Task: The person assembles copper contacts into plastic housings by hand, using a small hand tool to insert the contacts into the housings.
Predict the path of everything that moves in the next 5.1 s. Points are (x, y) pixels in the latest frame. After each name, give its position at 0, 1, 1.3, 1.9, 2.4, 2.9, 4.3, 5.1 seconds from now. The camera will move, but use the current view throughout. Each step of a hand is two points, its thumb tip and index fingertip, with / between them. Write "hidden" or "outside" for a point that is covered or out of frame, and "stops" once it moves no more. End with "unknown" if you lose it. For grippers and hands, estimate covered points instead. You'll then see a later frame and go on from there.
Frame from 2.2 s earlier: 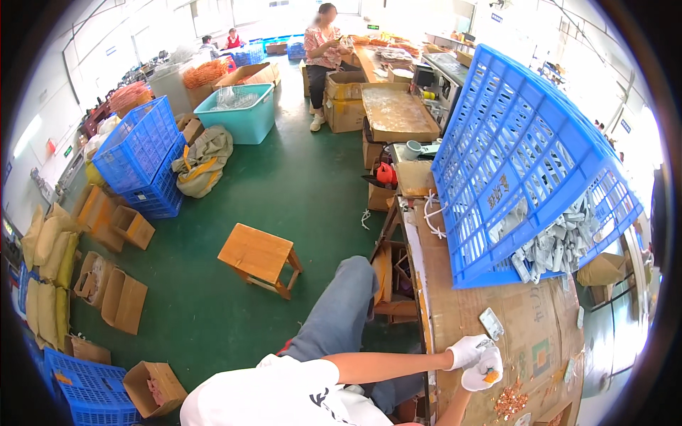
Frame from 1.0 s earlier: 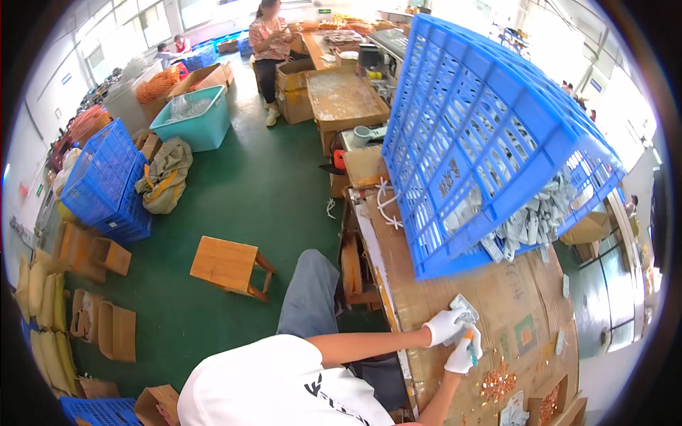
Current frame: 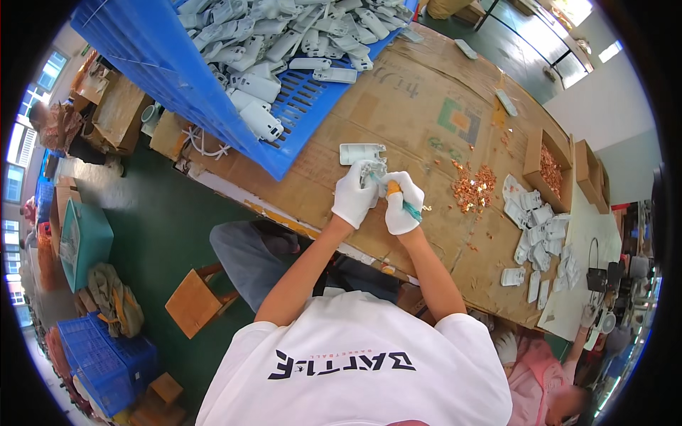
teal hand tool: (408, 208) (416, 199) (407, 196) (392, 209) (392, 210) (385, 196) (370, 179) (369, 181)
grey plastic housing: (372, 175) (384, 177) (377, 168) (365, 168) (363, 174) (363, 175) (347, 177) (355, 180)
left hand: (371, 178)/(372, 163) (382, 180)/(383, 167) (379, 172)/(378, 163) (365, 171)/(366, 165) (367, 176)/(366, 166) (372, 174)/(364, 165) (354, 177)/(350, 166) (357, 177)/(354, 167)
right hand: (392, 188)/(386, 180) (399, 176)/(393, 179) (391, 173)/(385, 175) (373, 189)/(371, 177) (374, 197)/(370, 180) (381, 200)/(373, 198) (383, 203)/(365, 204) (370, 223)/(381, 218)

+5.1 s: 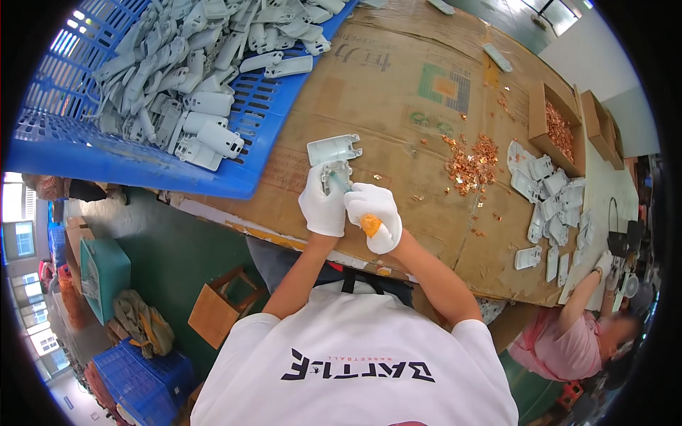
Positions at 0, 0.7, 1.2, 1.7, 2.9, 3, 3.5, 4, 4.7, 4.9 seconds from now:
teal hand tool: (342, 185) (433, 224) (478, 245) (582, 266) hidden hidden (517, 242) stops
grey plastic housing: (336, 179) (339, 174) (456, 232) (573, 249) (521, 210) (528, 209) (594, 233) (594, 246) stops
grey plastic housing: (527, 258) (527, 258) (527, 258) (527, 258) (527, 258) (527, 258) (527, 258) (529, 262) (530, 268) (496, 241)
left hand: (337, 175)/(332, 164) (328, 174)/(325, 162) (428, 206)/(433, 195) (397, 232)/(405, 219) (397, 249)/(407, 239) (393, 249)/(403, 239) (366, 231)/(376, 220) (313, 165)/(321, 151) (387, 223)/(397, 211) (435, 233)/(441, 220)
right hand: (354, 229)/(366, 222) (344, 210)/(338, 205) (412, 248)/(428, 235) (548, 230)/(553, 237) (497, 211)/(508, 216) (507, 210)/(514, 215) (583, 233)/(585, 234) (519, 248)/(533, 232) (507, 268)/(523, 259) (464, 266)/(478, 247)

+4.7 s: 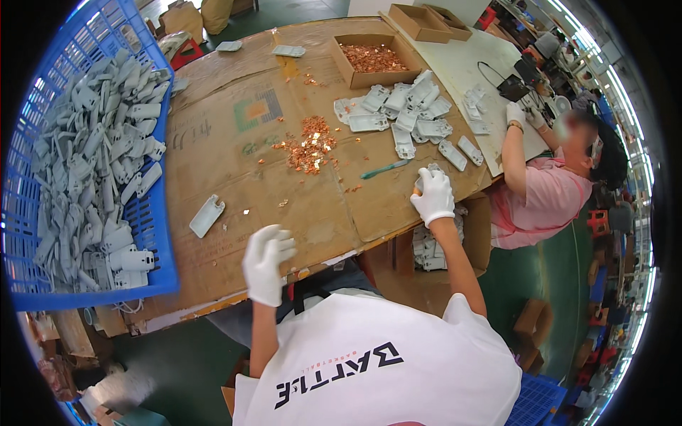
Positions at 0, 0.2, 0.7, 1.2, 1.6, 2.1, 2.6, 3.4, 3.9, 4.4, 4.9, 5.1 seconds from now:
teal hand tool: (385, 169) (385, 169) (385, 169) (385, 169) (385, 169) (385, 169) (385, 169) (315, 318) (327, 333) (323, 330) (316, 321) (386, 268)
grey plastic housing: (428, 175) (359, 184) (296, 231) (302, 226) (296, 223) (304, 228) (298, 231) (310, 316) (320, 328) (322, 324) (318, 318) (305, 261)
left hand: (273, 240)/(276, 226) (315, 218)/(320, 205) (304, 231)/(291, 202) (312, 227)/(300, 203) (307, 221)/(291, 204) (304, 229)/(297, 211) (296, 221)/(296, 210) (316, 320)/(318, 294) (322, 336)/(334, 308) (323, 331)/(332, 304) (314, 321)/(321, 295) (307, 258)/(301, 233)
right hand: (415, 192)/(421, 174) (363, 222)/(357, 200) (344, 170)/(340, 166) (337, 171)/(336, 165) (306, 219)/(299, 212) (313, 224)/(312, 206) (343, 198)/(334, 181) (380, 371)/(371, 358) (381, 390)/(364, 381) (373, 374)/(362, 370) (361, 367)/(359, 366) (325, 302)/(324, 286)

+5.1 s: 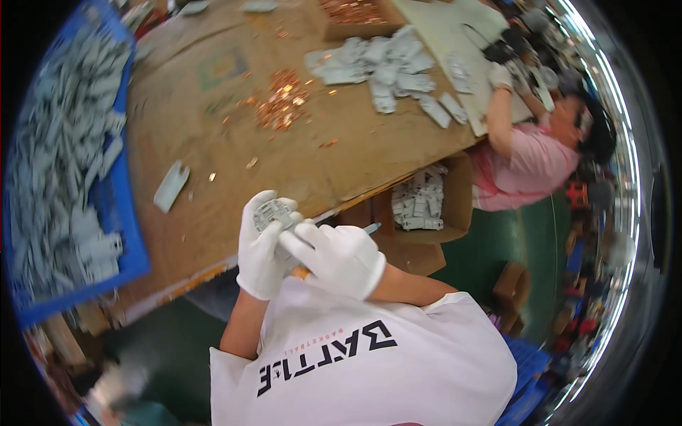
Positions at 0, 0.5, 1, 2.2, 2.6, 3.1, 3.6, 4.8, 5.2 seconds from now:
teal hand tool: (369, 230) hidden hidden (308, 118) (282, 195) (289, 224) (281, 238) (308, 289) (309, 297)
grey plastic housing: (277, 226) (429, 74) hidden hidden hidden hidden hidden hidden hidden
grey plastic housing: (383, 94) (383, 94) (379, 90) (279, 199) (258, 198) (269, 240) (263, 247) (295, 294) (297, 294)
left hand: (280, 221)/(273, 194) (340, 156)/(327, 133) (178, 244)/(177, 227) (280, 206)/(264, 171) (271, 200)/(253, 177) (274, 244)/(261, 220) (263, 251)/(255, 233) (301, 287)/(304, 266) (307, 289)/(311, 274)
right hand: (303, 271)/(301, 252) (425, 91)/(428, 84) (383, 102)/(390, 93) (315, 123)/(310, 119) (279, 199)/(269, 190) (274, 232)/(276, 213) (273, 244)/(266, 230) (355, 362)/(346, 352) (355, 368)/(342, 355)

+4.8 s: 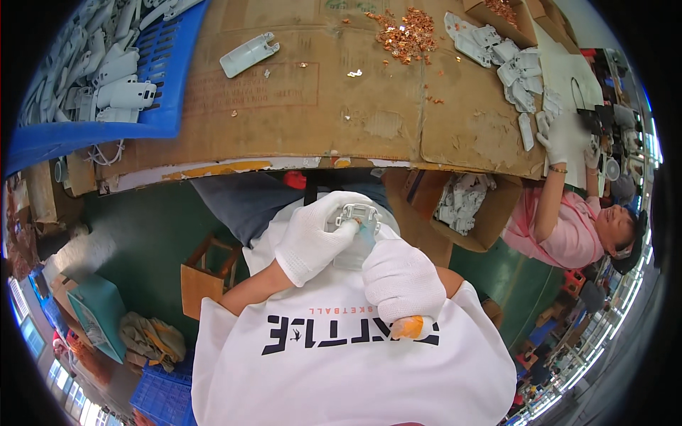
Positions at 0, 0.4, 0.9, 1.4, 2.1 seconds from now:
teal hand tool: (370, 230) (368, 239) (370, 237) (423, 196) hidden
grey plastic housing: (355, 229) (358, 229) (360, 228) (342, 170) (559, 116)
left hand: (350, 224)/(364, 204) (356, 229)/(367, 215) (356, 230)/(365, 217) (344, 158)/(359, 141) (364, 141)/(370, 123)
right hand: (380, 329)/(376, 314) (379, 335)/(371, 316) (401, 331)/(390, 304) (360, 261)/(370, 241) (551, 117)/(552, 117)

